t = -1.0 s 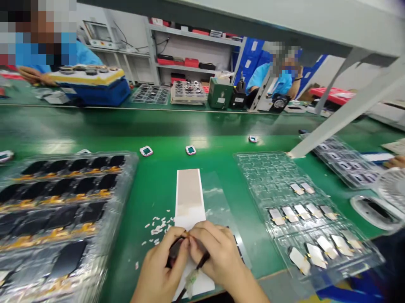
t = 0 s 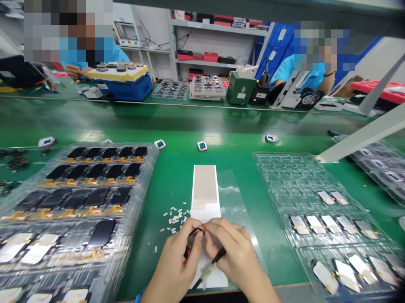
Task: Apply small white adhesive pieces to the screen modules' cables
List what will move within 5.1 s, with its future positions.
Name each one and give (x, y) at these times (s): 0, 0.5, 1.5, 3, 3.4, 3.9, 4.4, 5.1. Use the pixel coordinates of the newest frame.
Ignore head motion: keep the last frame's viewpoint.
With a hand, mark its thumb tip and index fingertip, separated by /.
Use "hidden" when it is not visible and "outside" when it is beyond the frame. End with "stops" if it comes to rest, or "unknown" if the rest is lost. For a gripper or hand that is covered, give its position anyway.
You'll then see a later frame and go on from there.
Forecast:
screen module with orange flex cable: (193, 238) (194, 238) (197, 249) (173, 234) (174, 233) (174, 233) (174, 232) (171, 234)
black tweezers with taped grip: (214, 262) (213, 260) (200, 207) (207, 208) (208, 207) (206, 207) (205, 207) (209, 213)
left hand: (202, 233)/(206, 238) (202, 233)/(207, 234) (207, 246)/(205, 243) (177, 226)/(178, 224) (181, 227)/(181, 227) (179, 226)/(181, 226) (180, 227)/(182, 226) (175, 227)/(178, 227)
right hand: (210, 231)/(203, 228) (209, 231)/(202, 228) (192, 210)/(188, 211) (180, 222)/(185, 228) (181, 225)/(187, 227) (180, 226)/(187, 226) (179, 227)/(186, 228) (181, 229)/(183, 231)

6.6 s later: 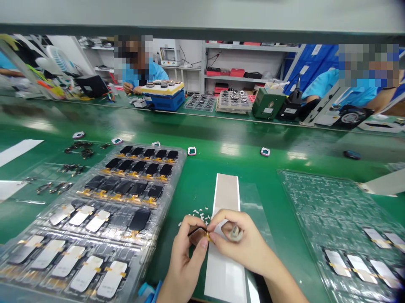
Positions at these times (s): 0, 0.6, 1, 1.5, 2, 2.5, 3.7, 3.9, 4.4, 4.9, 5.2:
screen module with orange flex cable: (197, 237) (197, 239) (198, 238) (201, 238) (202, 236) (201, 232) (202, 231) (202, 232) (222, 238) stops
black tweezers with taped grip: (233, 233) (231, 252) (233, 241) (232, 235) (236, 225) (231, 229) (235, 225) (234, 225) (260, 206) (252, 207) (255, 206)
left hand: (204, 233)/(204, 231) (211, 238)/(205, 241) (207, 233)/(204, 246) (207, 239)/(206, 240) (207, 234)/(206, 240) (201, 229)/(203, 230) (208, 230)/(204, 231) (208, 228)/(204, 230) (222, 240)/(229, 237) (224, 238)/(232, 233) (224, 238)/(232, 234)
right hand: (213, 236)/(211, 236) (211, 237)/(206, 240) (210, 236)/(212, 240) (211, 238)/(213, 239) (207, 233)/(214, 235) (205, 225)/(214, 233) (207, 225)/(215, 232) (207, 222)/(214, 230) (251, 203)/(247, 211) (235, 207)/(240, 208) (241, 205)/(245, 206)

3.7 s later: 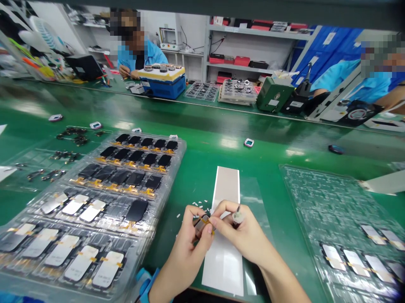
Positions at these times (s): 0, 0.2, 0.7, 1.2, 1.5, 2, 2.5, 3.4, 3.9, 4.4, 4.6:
screen module with orange flex cable: (202, 225) (201, 225) (221, 231) (224, 232) (224, 230) (217, 222) (224, 224) (220, 224) (219, 226) (230, 236) (234, 240)
black tweezers with taped grip: (236, 220) (235, 220) (263, 201) (254, 201) (258, 201) (280, 234) (277, 233) (278, 236) (291, 239) (314, 256) (311, 255)
left hand: (208, 223)/(204, 224) (208, 222)/(203, 223) (222, 233)/(228, 230) (223, 231)/(232, 227) (224, 231)/(232, 227) (222, 219)/(221, 219) (222, 219)/(223, 218) (222, 218)/(219, 222) (219, 215)/(216, 222) (256, 261)/(265, 262) (259, 262)/(267, 263)
right hand: (207, 219)/(215, 226) (208, 216)/(214, 224) (253, 198)/(249, 205) (237, 201)/(241, 202) (243, 199)/(247, 200) (259, 226)/(265, 227) (255, 226)/(260, 227) (257, 227)/(262, 230) (273, 228)/(278, 231) (287, 251)/(291, 248) (287, 249)/(289, 247)

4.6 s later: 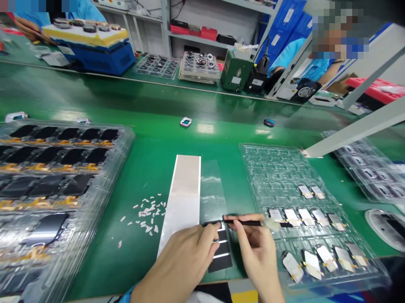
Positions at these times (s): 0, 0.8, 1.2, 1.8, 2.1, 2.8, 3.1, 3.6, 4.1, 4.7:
screen module with orange flex cable: (181, 232) (201, 242) (195, 238) (182, 233) (181, 225) (180, 218) stops
black tweezers with taped grip: (256, 223) (273, 237) (276, 263) (246, 259) (238, 259) (231, 243) (230, 241) (229, 245) (228, 245) (226, 249)
left hand: (212, 243)/(219, 241) (205, 238)/(213, 223) (205, 233)/(218, 219) (191, 228)/(205, 212) (186, 223)/(200, 200) (182, 223)/(192, 193) (183, 221)/(193, 191) stops
right hand: (237, 223)/(239, 221) (253, 229)/(256, 231) (248, 245)/(256, 252) (218, 240)/(225, 247) (214, 240)/(219, 247) (210, 227)/(214, 233) (208, 226)/(212, 232) (206, 228)/(211, 234) (206, 228)/(208, 235) (201, 229)/(206, 238)

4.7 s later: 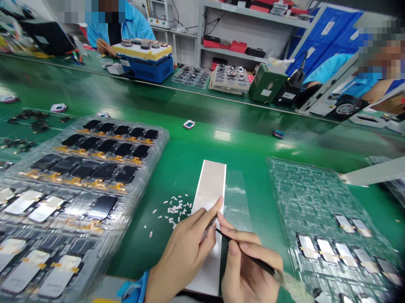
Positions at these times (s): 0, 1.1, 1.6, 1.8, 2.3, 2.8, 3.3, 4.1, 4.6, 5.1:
screen module with orange flex cable: (211, 224) (72, 210) (62, 215) (65, 214) (71, 211) stops
screen module with orange flex cable: (102, 207) (102, 207) (102, 207) (104, 205) (150, 265) (183, 227) (182, 225) (181, 229) (186, 227) (187, 225)
black tweezers with taped grip: (266, 267) hidden (231, 234) (231, 234) (273, 252) (211, 255) (199, 253) (221, 214) (228, 219) (226, 219)
left hand: (210, 226)/(224, 198) (75, 206)/(82, 207) (72, 211)/(83, 204) (107, 212)/(101, 211) (135, 262)/(141, 243) (190, 225)/(192, 226) (192, 222)/(195, 227) (190, 223)/(188, 226) (190, 226)/(191, 227) (194, 222)/(190, 225)

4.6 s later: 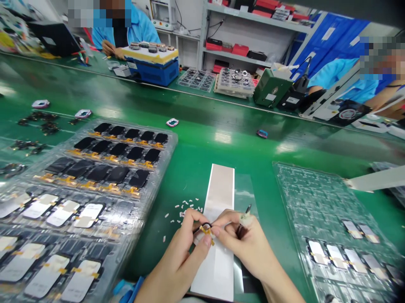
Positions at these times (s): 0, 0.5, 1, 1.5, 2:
screen module with orange flex cable: (202, 232) (202, 231) (208, 234) (215, 233) (215, 233)
black tweezers with taped grip: (244, 225) (241, 225) (256, 201) (243, 200) (242, 200)
left hand: (207, 232)/(206, 233) (209, 227)/(205, 230) (210, 235)/(215, 233) (211, 235)/(222, 220) (211, 233)/(222, 220)
right hand: (211, 226)/(210, 233) (211, 224)/(211, 234) (244, 198)/(233, 207) (227, 199)/(228, 200) (228, 198)/(228, 201)

